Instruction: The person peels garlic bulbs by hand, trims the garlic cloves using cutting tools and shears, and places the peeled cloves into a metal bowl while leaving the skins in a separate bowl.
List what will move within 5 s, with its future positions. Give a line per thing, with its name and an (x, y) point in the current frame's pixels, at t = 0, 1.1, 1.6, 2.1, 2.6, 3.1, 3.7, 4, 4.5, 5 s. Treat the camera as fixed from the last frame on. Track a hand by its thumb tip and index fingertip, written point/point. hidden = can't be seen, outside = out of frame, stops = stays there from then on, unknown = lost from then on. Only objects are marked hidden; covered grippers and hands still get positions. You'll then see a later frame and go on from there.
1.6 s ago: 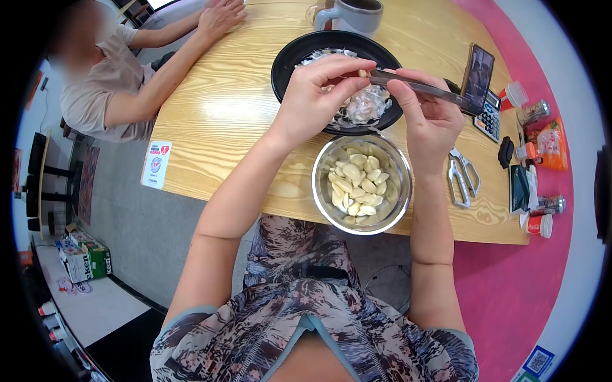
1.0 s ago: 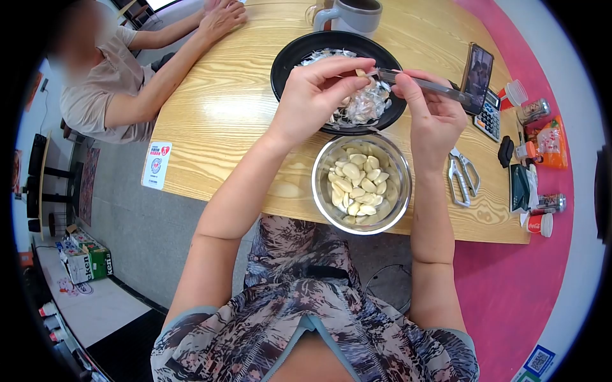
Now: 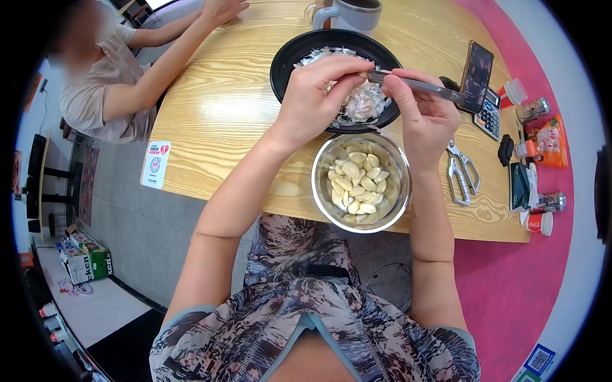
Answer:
small metal knife: (413, 84) (420, 83) (413, 87) (430, 80) (424, 78) (413, 79) (418, 78) (417, 79) (386, 87) (397, 83)
small pale garlic clove: (363, 74) (353, 60) (359, 67) (361, 74) (353, 112) (357, 109) (361, 105) (362, 145) hidden hidden
left hand: (358, 78)/(369, 65) (345, 58)/(356, 48) (353, 65)/(365, 57) (358, 72)/(369, 66) (357, 83)/(373, 69) (348, 102)/(356, 102) (350, 104)/(351, 99) (353, 133)/(368, 133) (324, 89)/(333, 83) (332, 99)/(335, 92)
right hand: (389, 82)/(394, 73) (393, 77)/(403, 65) (387, 81)/(393, 71) (413, 73)/(418, 64) (408, 70)/(412, 65) (394, 75)/(396, 71) (400, 74)/(402, 70) (398, 74)/(400, 70) (365, 102)/(372, 93) (379, 87)/(386, 81)

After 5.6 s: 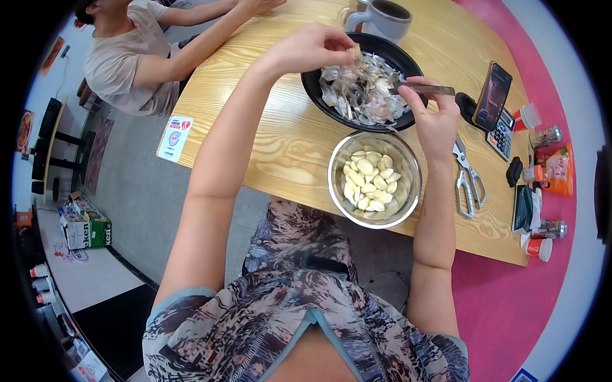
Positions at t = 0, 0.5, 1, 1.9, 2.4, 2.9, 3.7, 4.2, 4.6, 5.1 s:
small metal knife: (421, 88) (425, 88) (428, 88) (433, 90) (437, 89) (434, 87) (433, 85) (462, 90) (432, 142) (423, 140)
small unpeeled garlic bulb: hidden hidden hidden hidden (366, 60) (369, 60) (377, 73) (370, 74) (374, 75) (376, 74)
left hand: (351, 60)/(353, 48) (346, 76)/(351, 72) (341, 67)/(345, 60) (352, 87)/(351, 78) (366, 74)/(361, 50) (373, 74)/(379, 59) (379, 77)/(386, 66) (375, 80)/(384, 61) stops
right hand: (403, 89)/(409, 82) (406, 88)/(413, 81) (408, 88)/(414, 82) (411, 87)/(418, 80) (411, 87)/(419, 81) (408, 87)/(416, 79) (408, 88)/(417, 76) (440, 106)/(446, 107) (422, 156)/(439, 152) (464, 202)/(475, 189)

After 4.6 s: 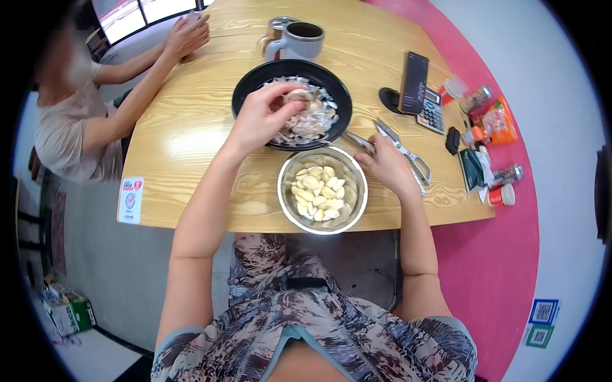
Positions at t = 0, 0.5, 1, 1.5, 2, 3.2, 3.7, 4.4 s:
silver kitchen shears: (404, 154) (397, 158) (356, 137) (290, 111) (306, 115) (325, 118) (332, 118) (350, 90)
small unpeeled garlic bulb: (298, 98) (300, 97) (292, 89) (290, 89) (286, 94) (292, 99) (298, 106) (299, 111)
left hand: (299, 104)/(304, 90) (297, 102)/(306, 86) (292, 91)/(299, 86) (288, 93)/(298, 83) (288, 96)/(298, 91) (293, 106)/(300, 104) (298, 111)/(303, 103) (301, 120)/(305, 112)
right hand: (359, 157)/(374, 148) (411, 183)/(418, 169) (375, 161)/(398, 142) (332, 143)/(360, 110) (332, 140)/(357, 123) (338, 143)/(361, 132) (343, 142)/(367, 148) (352, 114)/(373, 121)

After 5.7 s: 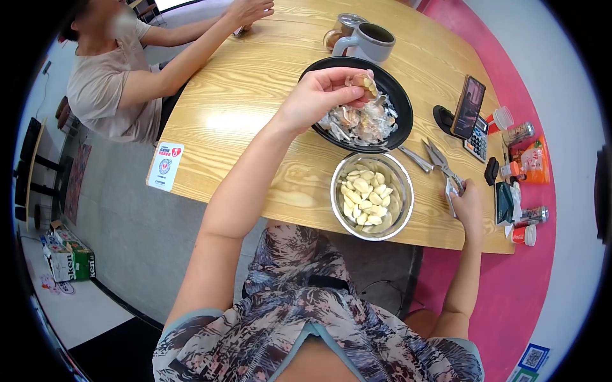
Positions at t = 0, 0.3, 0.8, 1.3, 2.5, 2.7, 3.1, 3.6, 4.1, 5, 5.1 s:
small unpeeled garlic bulb: (363, 88) (365, 88) (374, 97) (373, 101) (418, 120) (420, 127) (429, 143) (432, 151) (391, 114) (369, 101) (369, 100)
left hand: (361, 90)/(372, 75) (362, 94)/(372, 76) (365, 101)/(367, 93) (359, 92)/(359, 90) (353, 76)/(354, 71) (354, 98)/(356, 88) (362, 72)/(362, 69) (362, 95)/(367, 87) (385, 115)/(388, 107) (367, 112)/(369, 96) (367, 112)/(369, 96)
right hand: (445, 192)/(461, 191) (450, 190)/(459, 183) (374, 103)/(377, 93) (384, 100)/(378, 93) (426, 119)/(418, 106) (429, 128)/(421, 113) (438, 142)/(430, 127) (441, 153)/(433, 136) (390, 117)/(399, 104) (380, 108)/(381, 97) (383, 106)/(382, 96)

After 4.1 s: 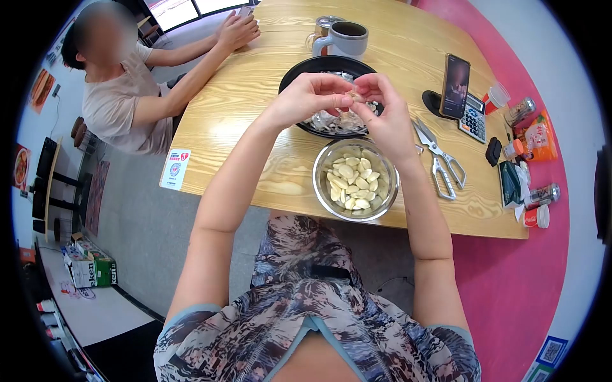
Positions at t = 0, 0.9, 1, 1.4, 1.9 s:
small metal knife: (413, 146) (413, 146) (413, 146) (413, 146) (395, 138)
small unpeeled garlic bulb: (355, 98) (334, 90) (333, 89) (323, 86) (320, 85)
left hand: (348, 100)/(355, 93) (333, 100)/(335, 86) (333, 100)/(334, 86) (333, 90)/(335, 85) (328, 87)/(334, 83)
right hand: (352, 100)/(358, 87) (344, 94)/(343, 85) (346, 92)/(345, 84) (335, 91)/(341, 82) (407, 147)/(411, 142)

